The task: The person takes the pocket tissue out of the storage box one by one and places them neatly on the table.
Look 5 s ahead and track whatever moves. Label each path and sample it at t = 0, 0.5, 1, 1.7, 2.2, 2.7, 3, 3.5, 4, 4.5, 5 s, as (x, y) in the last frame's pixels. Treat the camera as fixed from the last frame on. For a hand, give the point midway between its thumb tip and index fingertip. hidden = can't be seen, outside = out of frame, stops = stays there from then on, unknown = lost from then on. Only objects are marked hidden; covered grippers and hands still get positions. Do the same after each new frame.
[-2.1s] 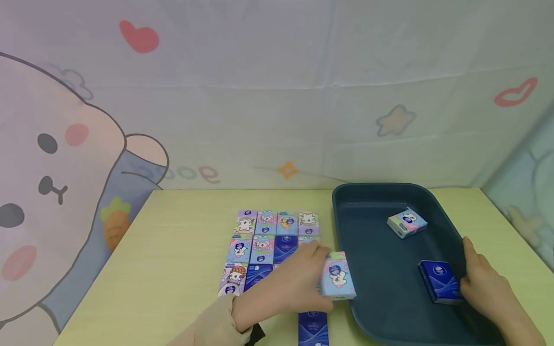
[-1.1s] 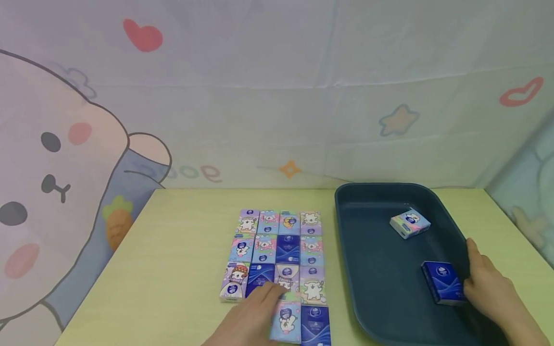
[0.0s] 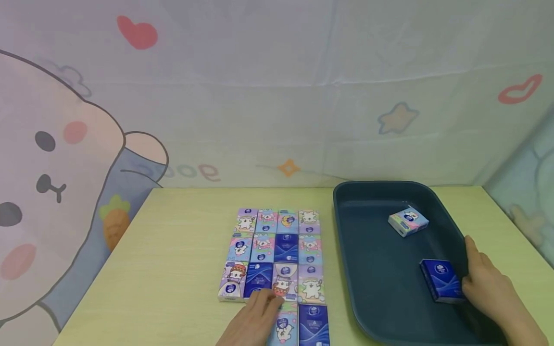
left hand: (289, 316) (289, 315) (288, 316) (319, 275) (359, 254) (408, 267) (424, 275) (432, 280) (432, 283) (426, 277) (424, 273)

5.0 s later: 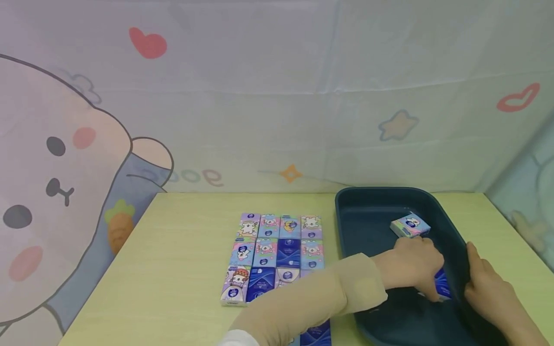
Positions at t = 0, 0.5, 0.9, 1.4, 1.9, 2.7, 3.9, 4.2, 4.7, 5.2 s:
dark blue tissue pack: (435, 283) (422, 275) (400, 279) (356, 295) (311, 309) (273, 316) (256, 328) stops
left hand: (427, 278) (409, 272) (386, 275) (347, 288) (308, 299) (275, 306) (263, 320) (263, 318) (264, 318) (270, 301)

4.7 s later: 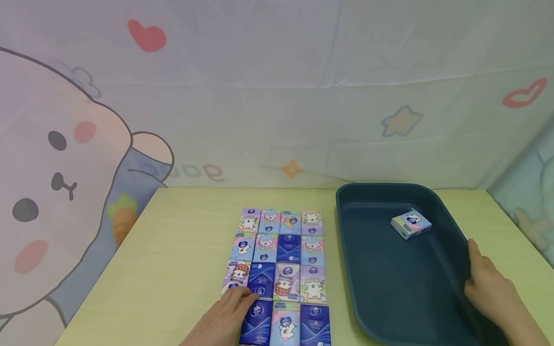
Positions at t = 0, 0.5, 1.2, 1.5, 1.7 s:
left hand: (264, 313) (270, 296) (326, 248) (356, 230) (368, 220)

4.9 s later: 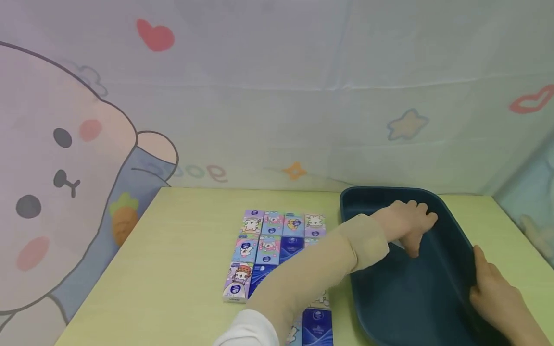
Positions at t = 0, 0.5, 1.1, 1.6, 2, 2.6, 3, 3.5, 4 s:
pastel blue cartoon tissue pack: (405, 239) (407, 239) (357, 262) (298, 285) (264, 292) (236, 309) (229, 321) stops
left hand: (416, 233) (406, 235) (357, 256) (303, 280) (272, 283) (247, 296) (244, 310) (249, 314) (249, 313)

